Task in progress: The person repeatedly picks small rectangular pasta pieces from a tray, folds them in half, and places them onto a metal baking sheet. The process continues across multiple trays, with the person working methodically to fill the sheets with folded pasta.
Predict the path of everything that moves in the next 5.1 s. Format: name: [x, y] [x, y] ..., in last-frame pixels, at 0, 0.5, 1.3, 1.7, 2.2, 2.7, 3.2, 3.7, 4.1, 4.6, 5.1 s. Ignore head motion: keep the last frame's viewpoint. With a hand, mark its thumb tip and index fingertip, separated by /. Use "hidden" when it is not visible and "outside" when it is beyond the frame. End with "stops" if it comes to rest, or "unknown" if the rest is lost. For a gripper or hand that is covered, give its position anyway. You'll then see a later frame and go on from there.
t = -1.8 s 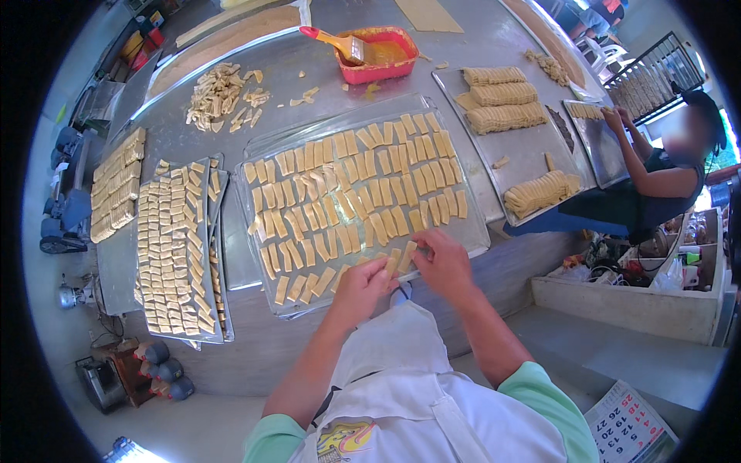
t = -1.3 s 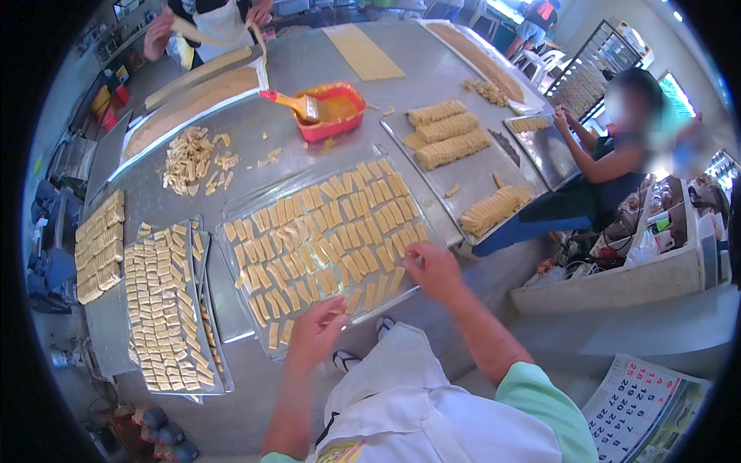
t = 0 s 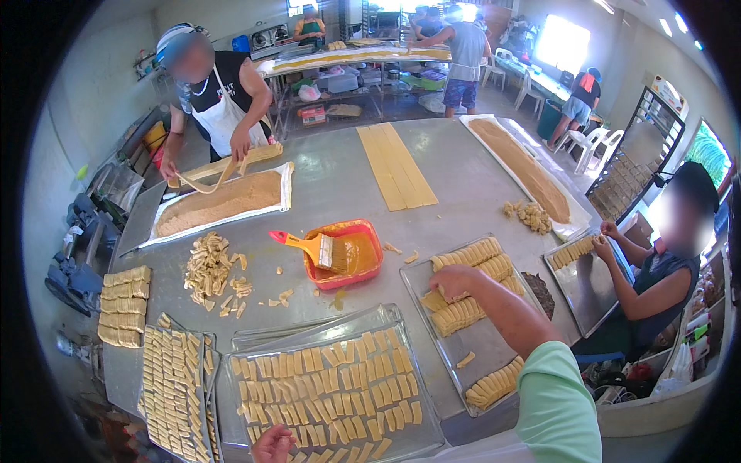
metal baking sheet filled with pasta pieces: [332, 394] [332, 394] [332, 394] [332, 394] [332, 394] [332, 394] [332, 394] [332, 394] [329, 401] [320, 407] [204, 401]
small bunch of pasta pieces: hidden [428, 314] [380, 452] [361, 446] [403, 438] [405, 437] [420, 434] [424, 430] [424, 430] hidden hidden
left hand: [288, 438]/[282, 426] [283, 451]/[278, 438] [375, 461]/[378, 448] [363, 451]/[364, 437] [396, 446]/[397, 434] [406, 445]/[406, 432] [414, 441]/[418, 432] [382, 451]/[377, 437] [258, 454]/[253, 447] [234, 436]/[244, 443] outside
right hand: [444, 304]/[430, 291] [431, 324]/[423, 305] [389, 461]/[391, 453] [406, 439]/[410, 433] [412, 436]/[412, 424] [425, 432]/[425, 421] [434, 427]/[435, 416] [442, 424]/[444, 413] [454, 414]/[454, 407] [467, 427]/[463, 423] [280, 357]/[287, 357]

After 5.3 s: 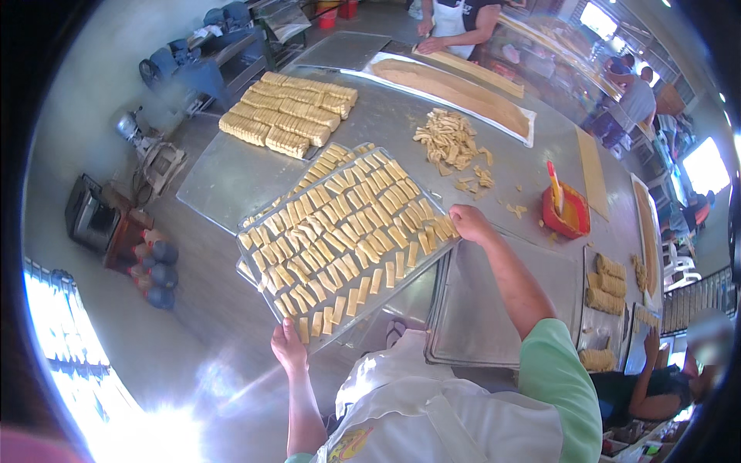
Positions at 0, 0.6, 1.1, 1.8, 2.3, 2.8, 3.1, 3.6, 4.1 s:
small bunch of pasta pieces: hidden hidden hidden hidden hidden [598, 279] [595, 281] [602, 276] [515, 269]
left hand: [284, 319]/[294, 329] [277, 318]/[287, 320] [270, 286]/[281, 281] [253, 293]/[257, 292] [235, 304]/[229, 304] [230, 301]/[218, 300] [228, 302]/[214, 302] [300, 284]/[283, 269] [506, 276]/[502, 269]
right hand: [455, 215]/[454, 217] [461, 218]/[460, 216] [529, 309]/[530, 304] [563, 320]/[565, 314] [585, 285]/[584, 277] [599, 284]/[595, 270] [598, 286]/[592, 274] [601, 280]/[597, 268] [514, 277]/[515, 261]

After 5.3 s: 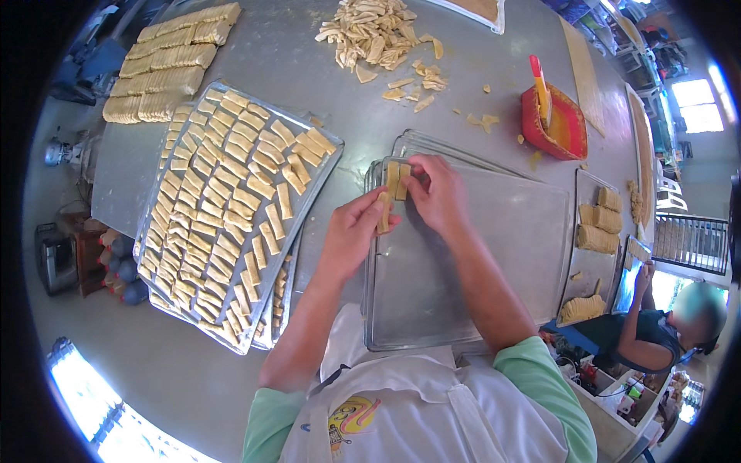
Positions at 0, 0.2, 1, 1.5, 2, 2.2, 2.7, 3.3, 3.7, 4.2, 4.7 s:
small bunch of pasta pieces: [384, 210] [401, 206] [410, 205] [385, 192] [412, 182] stops
small bunch of pasta pieces: hidden hidden hidden hidden hidden hidden hidden [608, 212] [553, 225] [434, 212] [443, 209]
left hand: [387, 207]/[388, 192] [400, 203]/[401, 187] [404, 199]/[410, 190] [374, 192]/[376, 174] [409, 205]/[406, 187] [399, 206]/[395, 189] [367, 233]/[366, 219] [473, 256]/[466, 238] [535, 227]/[527, 214] [427, 206]/[424, 194] [437, 212]/[435, 195]
right hand: [408, 181]/[409, 165] [409, 206]/[411, 194] [412, 203]/[411, 188] [430, 186]/[432, 174] [437, 185]/[439, 174] [452, 188]/[456, 177] [588, 219]/[586, 201] [598, 218]/[600, 204] [541, 232]/[544, 211] [469, 240]/[475, 227] [450, 208]/[452, 190]

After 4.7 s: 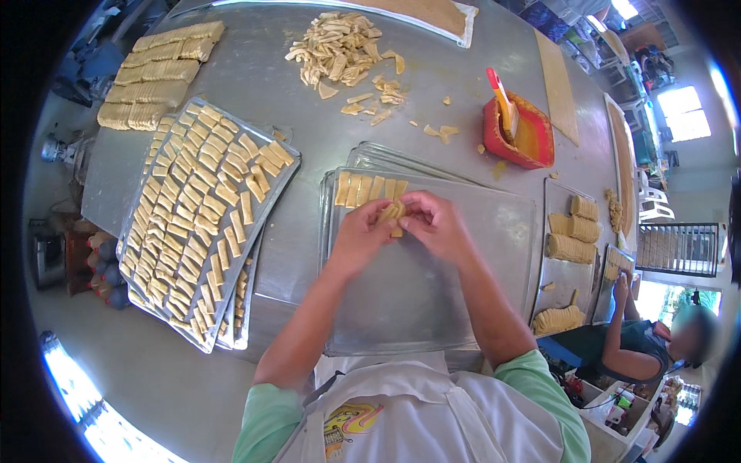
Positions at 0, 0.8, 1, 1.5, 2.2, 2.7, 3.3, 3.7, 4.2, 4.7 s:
small bunch of pasta pieces: [393, 216] [402, 212] [414, 219] [429, 234] [422, 204] [408, 196] stops
small bunch of pasta pieces: hidden hidden hidden hidden hidden hidden hidden [564, 225] [497, 227] [425, 213]
left hand: [390, 221]/[390, 204] [400, 217]/[399, 207] [412, 216]/[408, 211] [432, 234]/[425, 229] [424, 206]/[418, 201] [414, 193]/[415, 185] [448, 233]/[444, 219] [458, 245]/[456, 228] [493, 234]/[488, 219] [433, 215]/[427, 201]
right hand: [403, 216]/[405, 199] [425, 198]/[427, 187] [426, 216]/[424, 205] [431, 235]/[431, 215] [445, 216]/[448, 204] [468, 206]/[469, 197] [561, 228]/[556, 215] [570, 232]/[563, 219] [511, 236]/[511, 216] [460, 241]/[470, 233]

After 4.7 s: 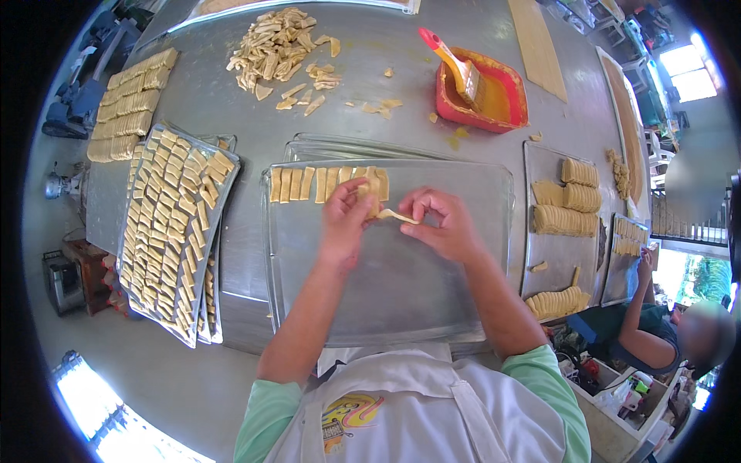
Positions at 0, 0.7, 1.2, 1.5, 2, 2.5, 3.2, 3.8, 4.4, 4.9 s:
small bunch of pasta pieces: [369, 197] [390, 207] [406, 204] [390, 203] [410, 200] [383, 194] [427, 194] [413, 180] stops
left hand: [372, 198]/[369, 184] [390, 205]/[392, 191] [403, 195]/[404, 185] [389, 197]/[390, 185] [405, 196]/[406, 185] [380, 189]/[380, 179] [420, 194]/[421, 179] [343, 236]/[337, 217] [352, 273]/[341, 250] [347, 276]/[338, 251]
right hand: [405, 224]/[414, 213] [408, 188]/[407, 171] [412, 200]/[415, 190] [423, 197]/[426, 189] [420, 199]/[420, 187] [436, 183]/[435, 175] [441, 187]/[437, 180] [564, 167]/[562, 146] [562, 178]/[553, 159] [566, 168]/[559, 155]

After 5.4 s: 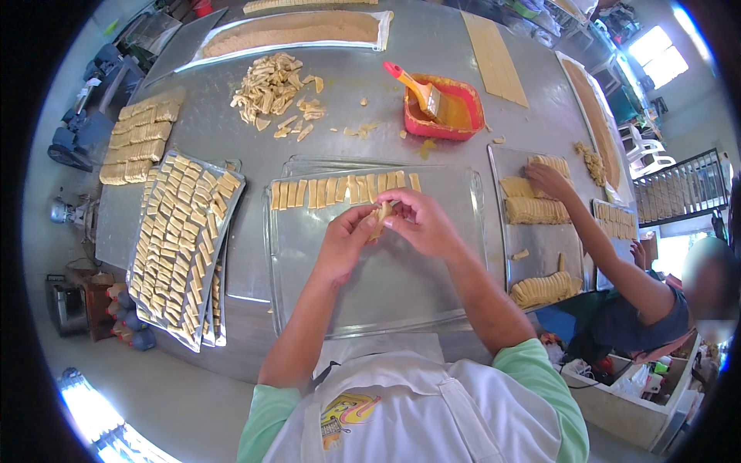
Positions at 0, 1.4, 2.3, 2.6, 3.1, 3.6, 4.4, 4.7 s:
small bunch of pasta pieces: [381, 216] [412, 201] [431, 210] [457, 209] [453, 181] [444, 183] stops
small bunch of pasta pieces: hidden hidden [541, 159] [541, 159] [541, 159] [524, 151] [326, 222] [291, 235]
left hand: [375, 220]/[378, 211] [415, 205]/[411, 196] [430, 207]/[432, 203] [456, 210]/[454, 202] [448, 193]/[445, 179] [417, 208]/[414, 194] [294, 229]/[288, 225] [286, 229]/[282, 221]
right hand: [387, 224]/[383, 206] [435, 188]/[437, 173] [448, 184]/[448, 172] [457, 196]/[456, 185] [471, 175]/[472, 165] [516, 161]/[519, 148] [338, 226]/[331, 215] [309, 231]/[306, 218]

